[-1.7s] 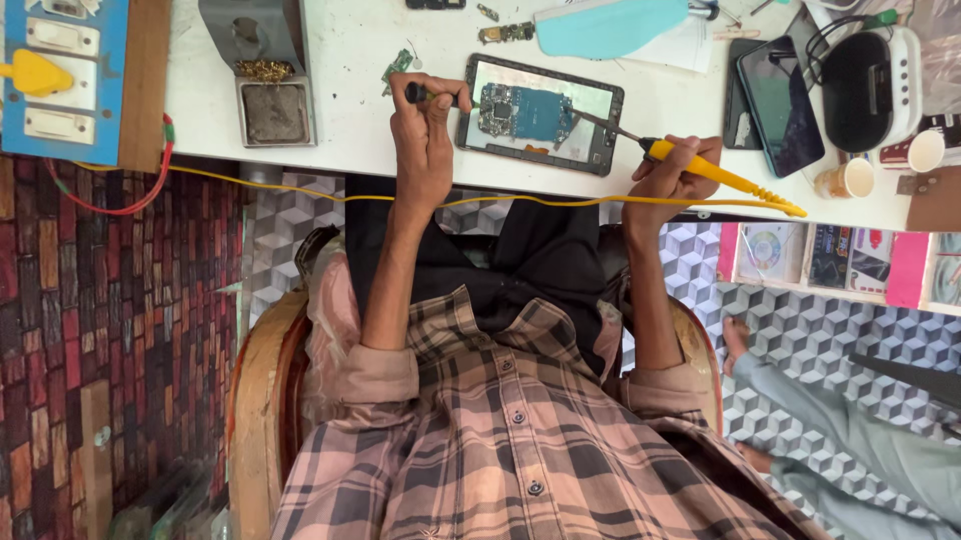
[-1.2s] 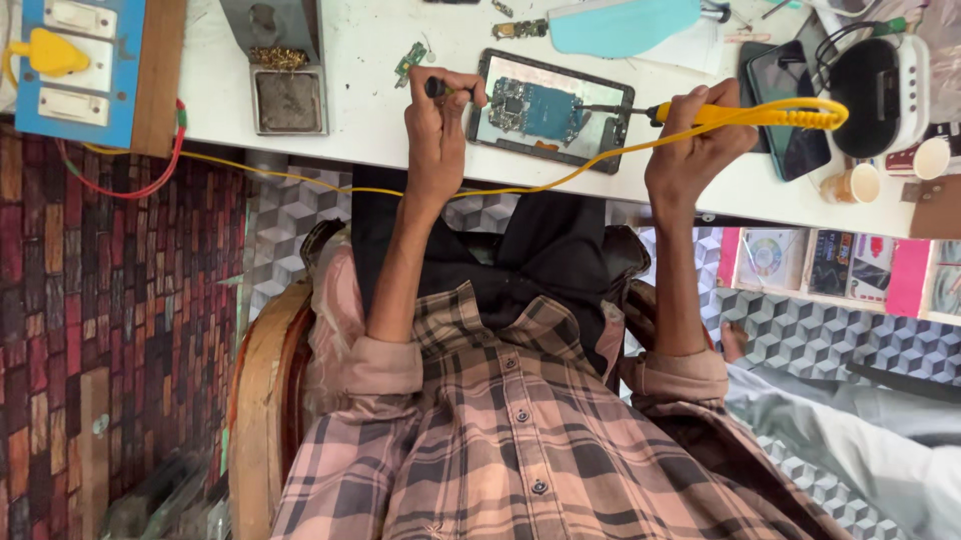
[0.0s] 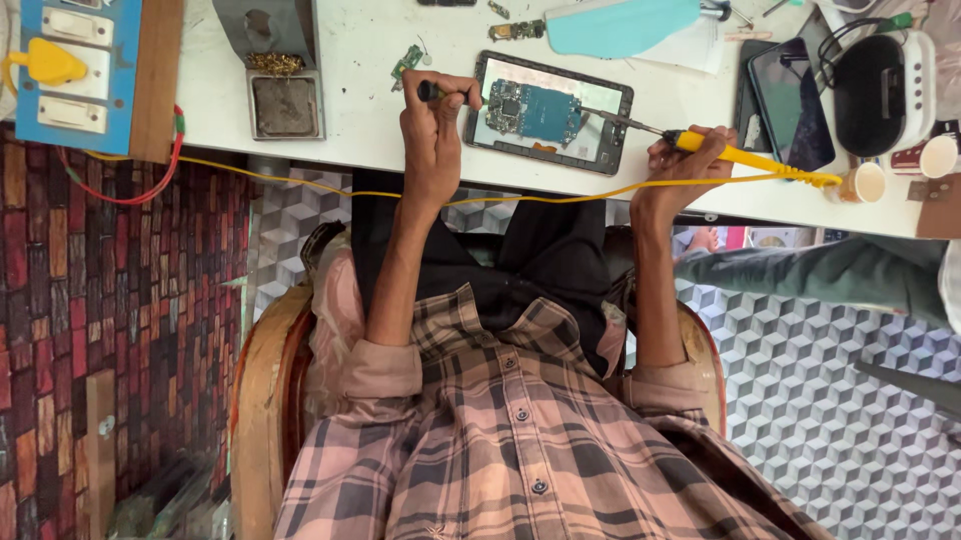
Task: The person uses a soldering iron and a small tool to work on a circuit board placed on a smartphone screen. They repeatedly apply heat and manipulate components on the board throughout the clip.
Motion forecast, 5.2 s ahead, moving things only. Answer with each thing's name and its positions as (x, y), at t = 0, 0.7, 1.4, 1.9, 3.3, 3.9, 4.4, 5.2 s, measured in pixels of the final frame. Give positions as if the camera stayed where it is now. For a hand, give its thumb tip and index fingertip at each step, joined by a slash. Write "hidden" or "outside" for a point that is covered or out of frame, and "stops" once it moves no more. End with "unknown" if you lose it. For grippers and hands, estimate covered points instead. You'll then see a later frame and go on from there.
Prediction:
yellow soldering iron: (706, 145) (704, 151) (698, 152) (687, 149) (674, 132) (720, 140) (705, 148) (706, 133)
black and green screwdriver: (440, 93) (441, 94) (444, 100) (434, 92) (446, 73) (447, 76) (443, 73) (450, 75)
left hand: (456, 91)/(452, 87) (453, 96)/(453, 89) (459, 98)/(457, 95) (449, 88)/(457, 88) (456, 75)/(470, 65) (457, 76)/(466, 63) (455, 74)/(464, 61) (462, 70)/(465, 66)
right hand: (727, 130)/(697, 136) (726, 138)/(699, 141) (720, 137)/(690, 142) (700, 125)/(682, 138) (673, 97)/(666, 140) (744, 120)/(708, 135) (728, 131)/(697, 141) (717, 135)/(701, 114)

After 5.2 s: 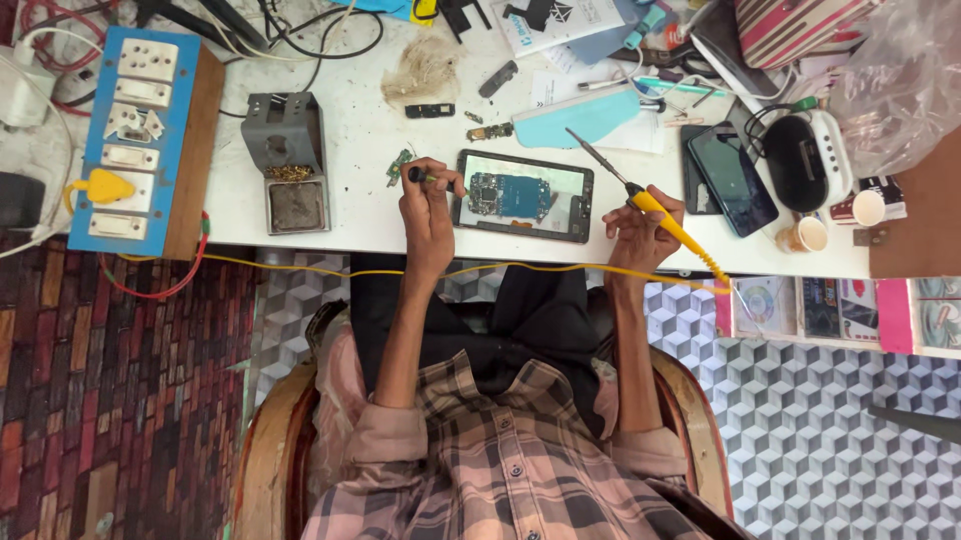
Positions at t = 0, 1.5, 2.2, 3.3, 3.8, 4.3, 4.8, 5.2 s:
yellow soldering iron: (655, 207) (654, 230) (653, 230) (647, 233) (644, 210) (617, 190) (610, 175) (609, 162)
right hand: (662, 209)/(649, 191) (668, 214)/(642, 221) (663, 215)/(640, 223) (661, 216)/(638, 226) (639, 183)/(630, 206) (599, 161)/(605, 195) (592, 139)/(596, 178) (595, 132)/(600, 165)

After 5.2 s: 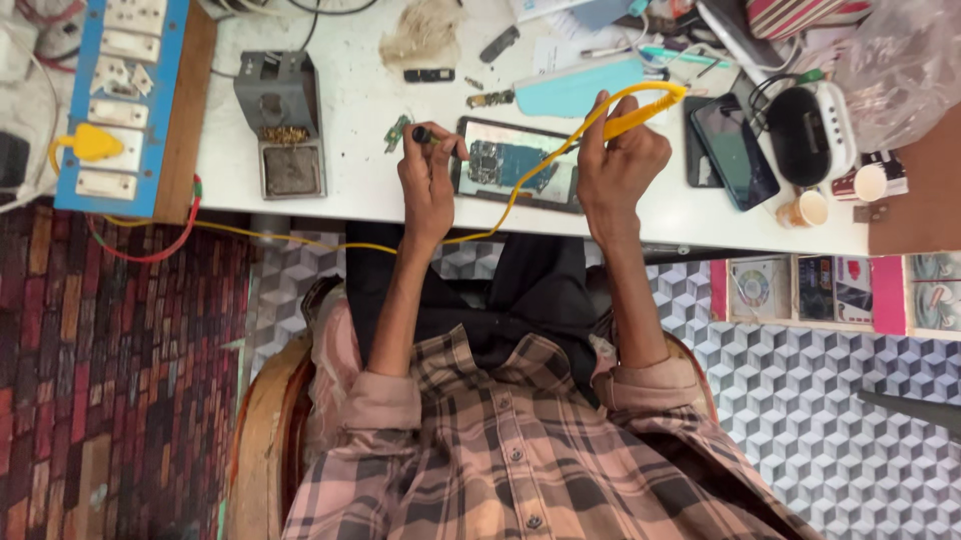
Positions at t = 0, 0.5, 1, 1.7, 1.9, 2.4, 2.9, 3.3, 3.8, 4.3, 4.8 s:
yellow soldering iron: (616, 127) (623, 125) (611, 129) (591, 128) (579, 127) (565, 140) (558, 142) (554, 136) stops
black and green screwdriver: (432, 138) (431, 138) (435, 159) (406, 145) stops
teal smartphone: (734, 152) (734, 152) (734, 152) (734, 152) (734, 152) (709, 127) (712, 123) (721, 126) (746, 118) (758, 144) (945, 167)
left hand: (445, 136)/(449, 141) (444, 133)/(445, 140) (426, 165)/(453, 147) (573, 140)/(577, 100) (600, 128)/(613, 103) (592, 137)/(599, 120) (594, 143)/(594, 122) (589, 136)/(581, 112) (586, 134)/(576, 113) (582, 132)/(578, 109) (585, 127)/(579, 105)
right hand: (601, 96)/(606, 131) (604, 93)/(606, 138) (593, 100)/(599, 138) (572, 122)/(581, 135) (573, 116)/(580, 142) (679, 147)/(737, 123) (690, 145)/(747, 140) (696, 137)/(754, 139) (709, 132)/(775, 128) (703, 143)/(789, 155) (865, 159)/(943, 142)

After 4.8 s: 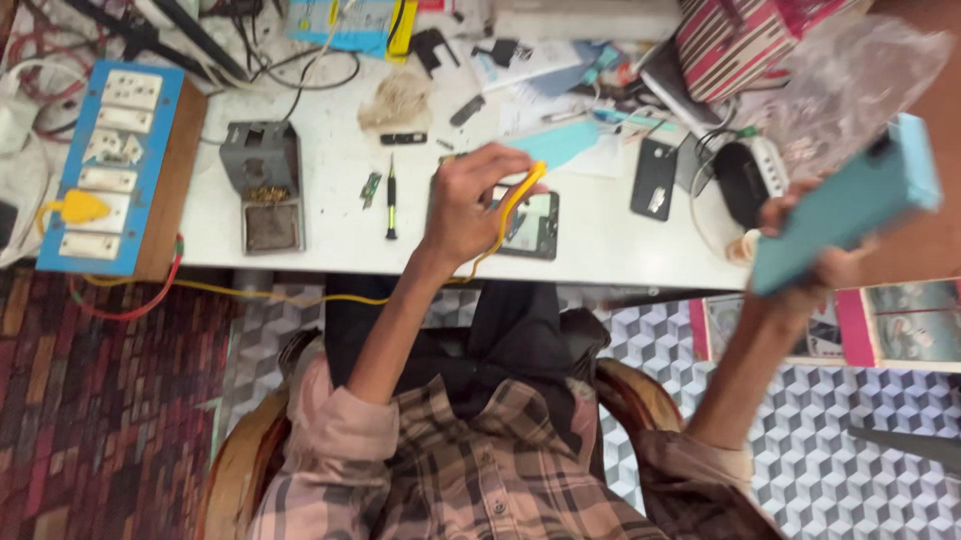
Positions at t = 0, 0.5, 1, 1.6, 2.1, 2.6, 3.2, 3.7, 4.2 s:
yellow soldering iron: (514, 192) (518, 190) (522, 191) (513, 190) (504, 203) (501, 194) (522, 189) (550, 185) (585, 209)
teal smartphone: (844, 207) hidden hidden hidden (701, 169) (679, 181) (655, 190) stops
left hand: (544, 183)/(537, 165) (541, 183)/(538, 167) (546, 189)/(543, 167) (539, 185)/(537, 168) (528, 193)/(526, 176) (532, 190)/(523, 172) (548, 178)/(542, 165) (500, 188)/(486, 149) (402, 216)/(381, 213)
right hand: (788, 204)/(852, 187) (814, 245)/(885, 209) (749, 270)/(805, 232) (721, 281)/(768, 243) (684, 182)/(739, 179) (661, 187)/(714, 194) (617, 197)/(635, 180) (538, 180)/(551, 189) (575, 189)/(579, 204)

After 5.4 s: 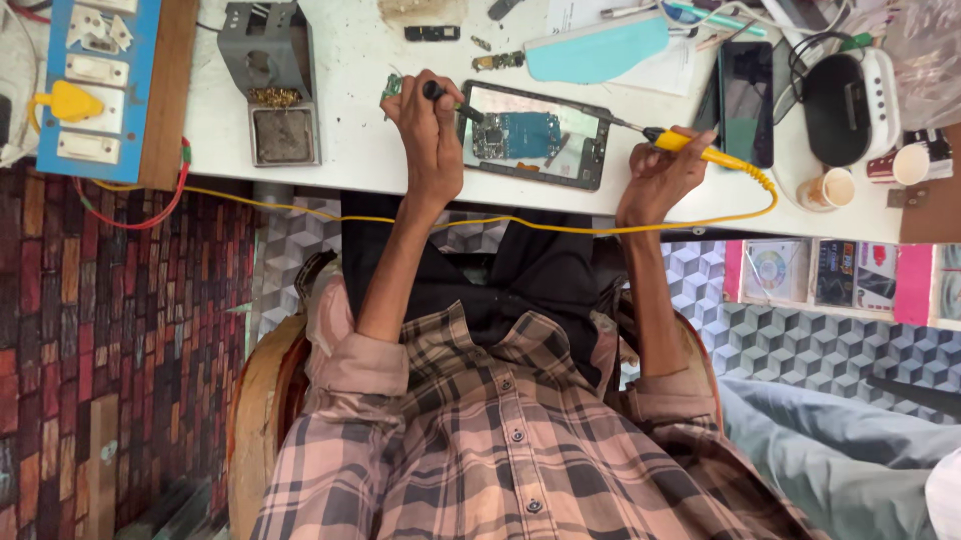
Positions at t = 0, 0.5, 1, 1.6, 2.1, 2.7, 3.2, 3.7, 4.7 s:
yellow soldering iron: (683, 144) (673, 157) (670, 142) (671, 166) (669, 171) stops
right hand: (711, 141)/(674, 135) (699, 148)/(664, 151) (687, 135)/(663, 133) (695, 150)/(668, 158) stops

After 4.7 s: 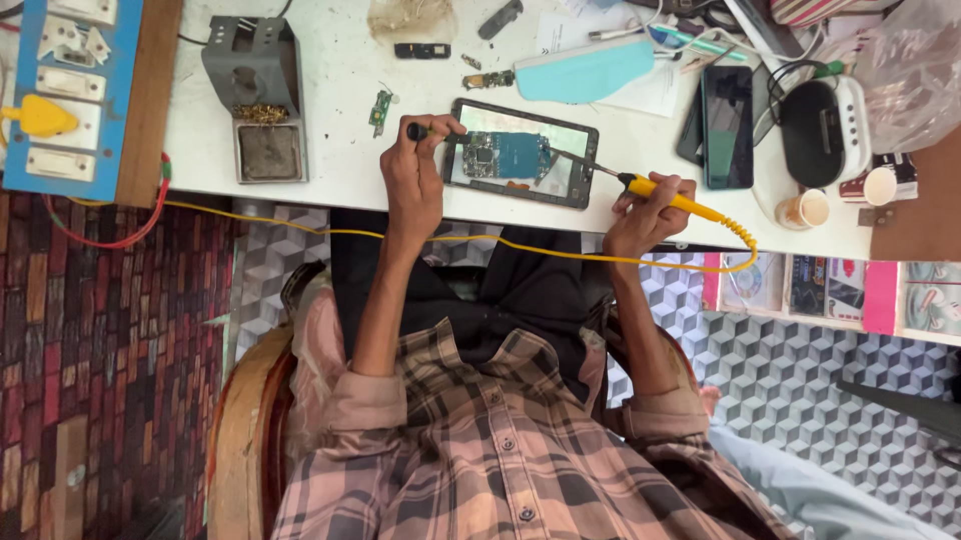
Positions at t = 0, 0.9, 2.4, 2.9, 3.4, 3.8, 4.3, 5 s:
yellow soldering iron: (661, 193) (649, 147) (633, 123) (649, 159) (678, 156) (675, 167) (663, 156) (668, 160)
black and green screwdriver: (434, 133) (434, 124) (456, 114) (445, 121) (437, 113) (431, 112) stops
left hand: (428, 120)/(444, 125) (432, 124)/(447, 122) (458, 118)/(476, 111) (453, 120)/(467, 110) (443, 110)/(453, 97) (429, 105)/(441, 92) (434, 109)/(447, 102) (433, 106)/(442, 105)
right hand: (681, 176)/(655, 180) (649, 120)/(647, 148) (619, 98)/(623, 136) (653, 134)/(638, 150) (697, 153)/(673, 142) (701, 158)/(674, 156) (680, 162)/(660, 143) (706, 156)/(669, 158)

